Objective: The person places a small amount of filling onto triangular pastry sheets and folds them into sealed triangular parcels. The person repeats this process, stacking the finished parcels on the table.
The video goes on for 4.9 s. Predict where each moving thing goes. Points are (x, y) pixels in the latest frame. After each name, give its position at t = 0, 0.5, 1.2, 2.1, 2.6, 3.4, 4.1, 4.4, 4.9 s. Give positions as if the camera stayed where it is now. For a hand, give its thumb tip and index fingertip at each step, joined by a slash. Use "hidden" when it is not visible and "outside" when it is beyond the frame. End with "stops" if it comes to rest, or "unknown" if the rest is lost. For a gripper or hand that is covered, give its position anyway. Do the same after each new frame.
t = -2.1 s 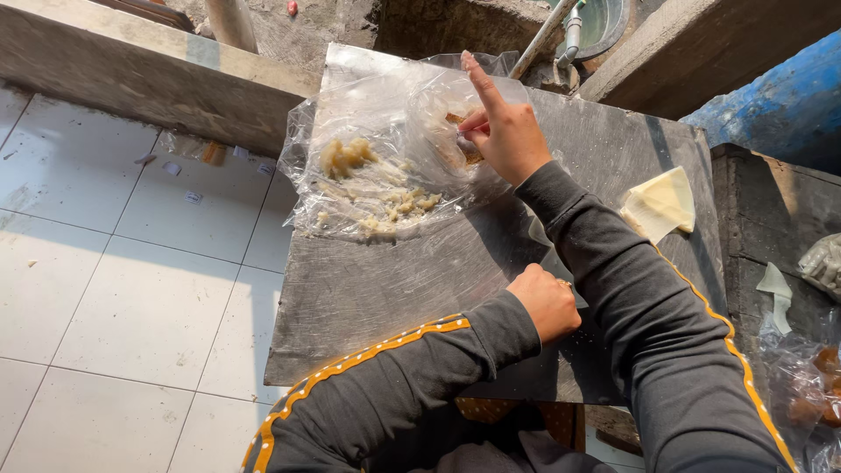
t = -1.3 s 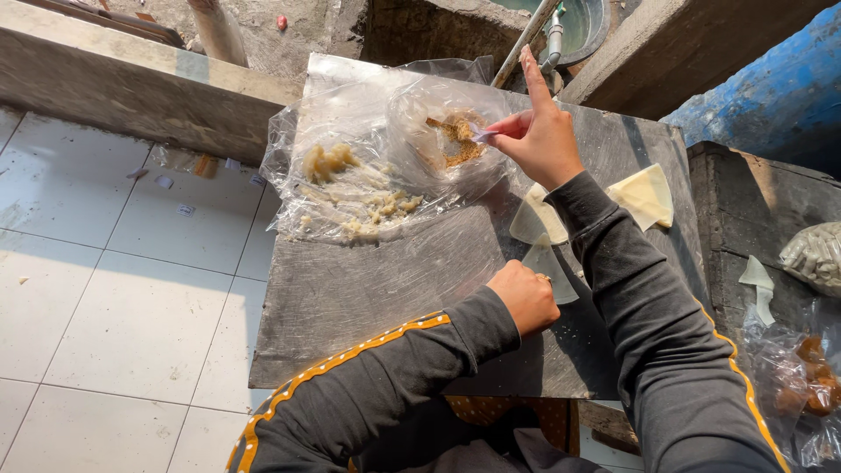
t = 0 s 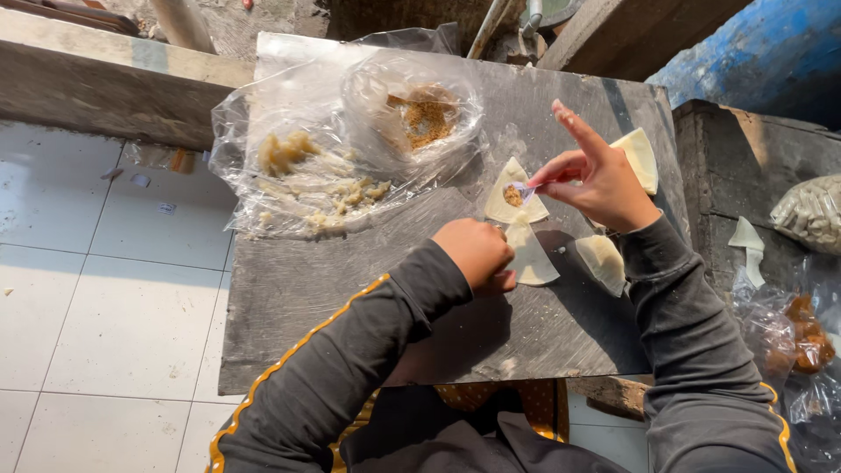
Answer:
small folded paper scoop: (518, 192) (552, 243) (549, 242) (564, 239) (586, 213) (589, 193) stops
triangular pastry sheet: (528, 256) (528, 256) (528, 256) (528, 256) (537, 253) (521, 248) (523, 245) (520, 240) (522, 234)
left hand: (508, 277)/(490, 265) (503, 250)/(491, 245) (509, 255)/(499, 246) (514, 275)/(516, 251) (529, 274)/(530, 252) (500, 262)/(473, 262) (502, 257)/(488, 251) (509, 255)/(498, 247) (518, 260)/(511, 250)
right hand: (542, 191)/(559, 103) (567, 240)/(547, 222) (562, 263)/(535, 252) (565, 264)/(547, 243) (602, 209)/(610, 152) (566, 260)/(566, 221) (554, 259)/(546, 208) (545, 250)/(535, 206) (532, 256)/(529, 211)

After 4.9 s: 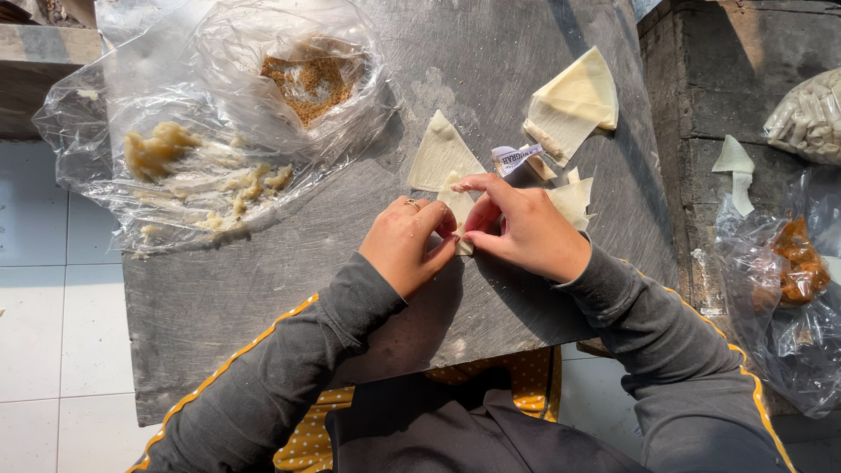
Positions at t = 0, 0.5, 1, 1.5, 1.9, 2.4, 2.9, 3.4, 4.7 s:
left hand: (453, 242)/(444, 231) (446, 243)/(445, 231) (437, 243)/(444, 238) (444, 249)/(442, 245) (448, 235)/(446, 228) (449, 235)/(447, 230) (449, 230)/(449, 225) (441, 238)/(436, 238) (449, 220)/(437, 221)
right hand: (468, 235)/(457, 184) (467, 243)/(448, 205) (476, 255)/(455, 167) (475, 261)/(456, 170) (467, 251)/(455, 176) (467, 249)/(458, 166) (467, 236)/(449, 175) (468, 238)/(455, 172) (463, 224)/(447, 172)

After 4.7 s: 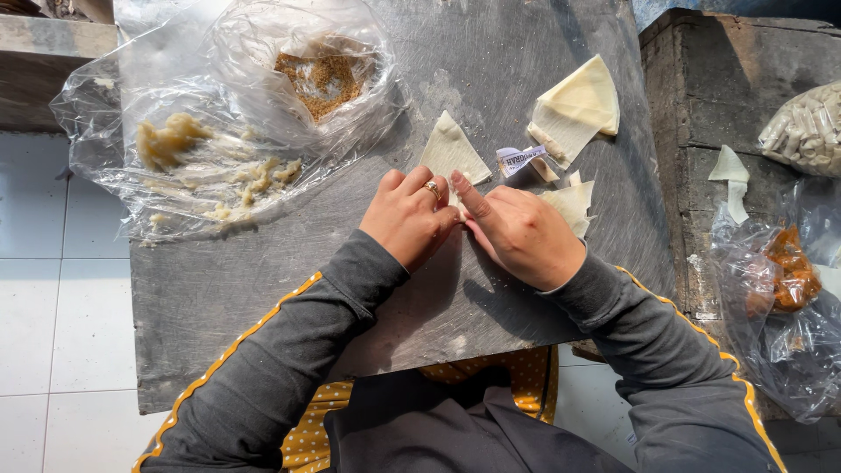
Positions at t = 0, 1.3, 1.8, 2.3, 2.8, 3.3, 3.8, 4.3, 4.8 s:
triangular pastry sheet: (459, 206) (464, 195) (466, 191) (462, 181) (459, 181) (455, 185) (536, 121) (557, 135) (557, 135)
left hand: (454, 220)/(443, 220) (450, 201)/(447, 206) (450, 199)/(454, 196) (444, 189)/(454, 172) (451, 183)/(449, 186) (445, 167)/(439, 163) (436, 189)/(437, 191) (449, 185)/(440, 176) (436, 171)/(441, 164)
right hand: (468, 223)/(456, 171) (469, 213)/(471, 150) (470, 198)/(491, 138) (470, 196)/(479, 147) (470, 190)/(493, 131) (466, 187)/(479, 128) (549, 124)/(627, 77) (477, 210)/(504, 124) (480, 165)/(496, 104)

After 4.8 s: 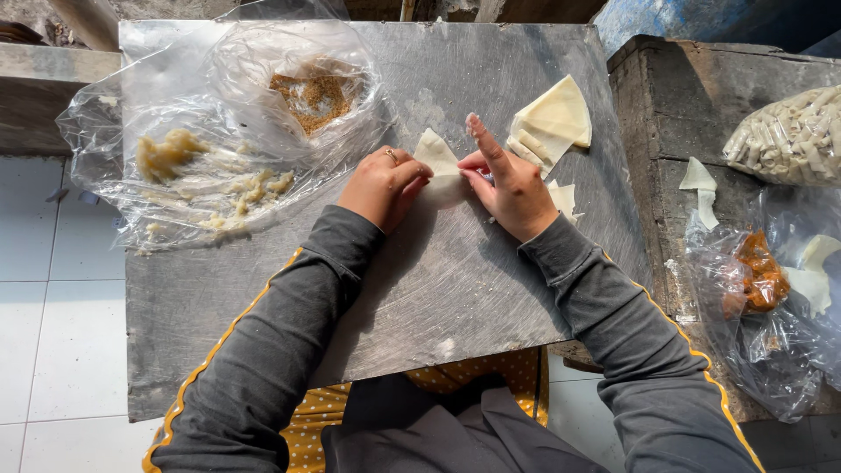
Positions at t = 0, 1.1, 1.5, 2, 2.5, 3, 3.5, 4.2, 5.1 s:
small folded paper scoop: (488, 179) (485, 169) (446, 156) (335, 148) (237, 141) (262, 108) (358, 130) (435, 207) (443, 198)
triangular pastry sheet: (439, 167) (441, 202) stops
left hand: (423, 181)/(427, 174) (418, 242)/(417, 224) (465, 267)/(445, 227) (458, 265)/(447, 263) (459, 264)/(449, 267) (457, 264)/(447, 263) (448, 258)/(437, 261) (428, 222)/(418, 194) (439, 235)/(426, 205)
right hand: (464, 176)/(475, 116) (506, 191)/(504, 116) (489, 150)/(495, 77) (324, 73)/(237, 44) (317, 118)/(250, 51) (329, 89)/outside (413, 124)/(414, 27) (469, 204)/(441, 185) (464, 188)/(450, 160)

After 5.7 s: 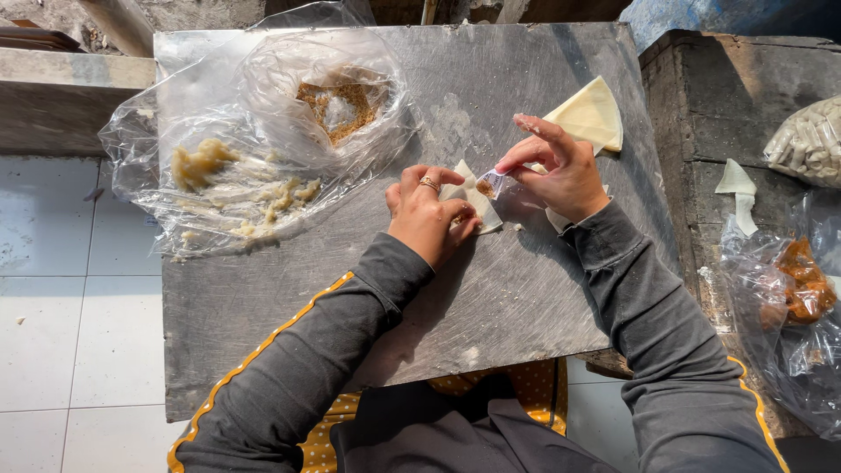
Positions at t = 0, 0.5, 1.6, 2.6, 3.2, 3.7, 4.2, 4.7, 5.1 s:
small folded paper scoop: (489, 185) (491, 184) (465, 141) (347, 95) stops
triangular pastry sheet: (472, 201) (470, 202) (466, 204) (459, 202) (459, 193) (459, 183) (460, 186) (459, 182) (457, 177)
left hand: (475, 225)/(471, 214) (456, 226)/(456, 214) (454, 213)/(446, 200) (432, 213)/(422, 213) (442, 212)/(430, 210) (460, 218)/(458, 208) (454, 226)/(457, 215) (450, 213)/(446, 207) (449, 202)/(446, 199)
right hand: (511, 172)/(519, 114) (511, 174)/(521, 110) (483, 152)/(489, 77) (490, 220)/(487, 161) (473, 204)/(475, 149) (473, 206)/(470, 152) (466, 217)/(455, 169) (469, 218)/(465, 148) (465, 210)/(468, 143)

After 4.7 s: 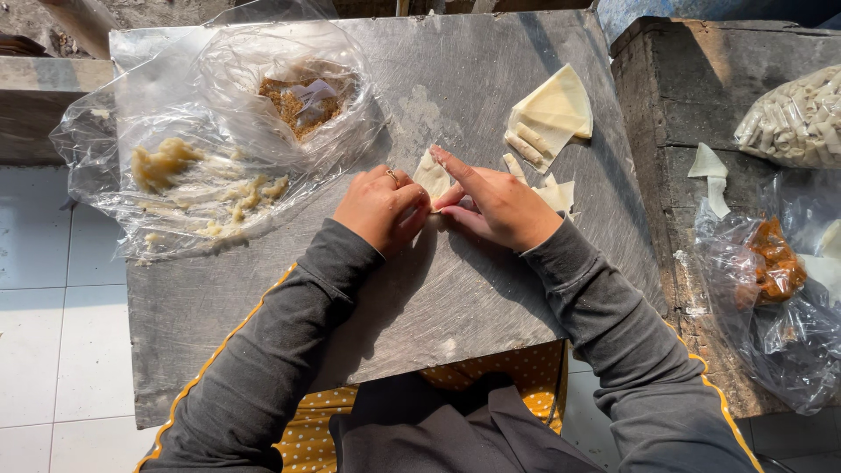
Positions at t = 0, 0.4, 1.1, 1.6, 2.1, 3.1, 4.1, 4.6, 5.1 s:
left hand: (425, 212)/(422, 207) (424, 201)/(421, 198) (427, 206)/(414, 200) (420, 195)/(420, 192) (423, 199)/(416, 198) (422, 189)/(413, 189) (416, 192)/(412, 193) (419, 195)/(416, 195) (426, 205)/(419, 202)
right hand: (445, 216)/(436, 146) (441, 209)/(439, 140) (439, 210)/(411, 168) (440, 196)/(429, 132) (438, 204)/(424, 142) (435, 188)/(422, 131) (441, 203)/(432, 137) (436, 206)/(421, 152) (433, 197)/(431, 140)

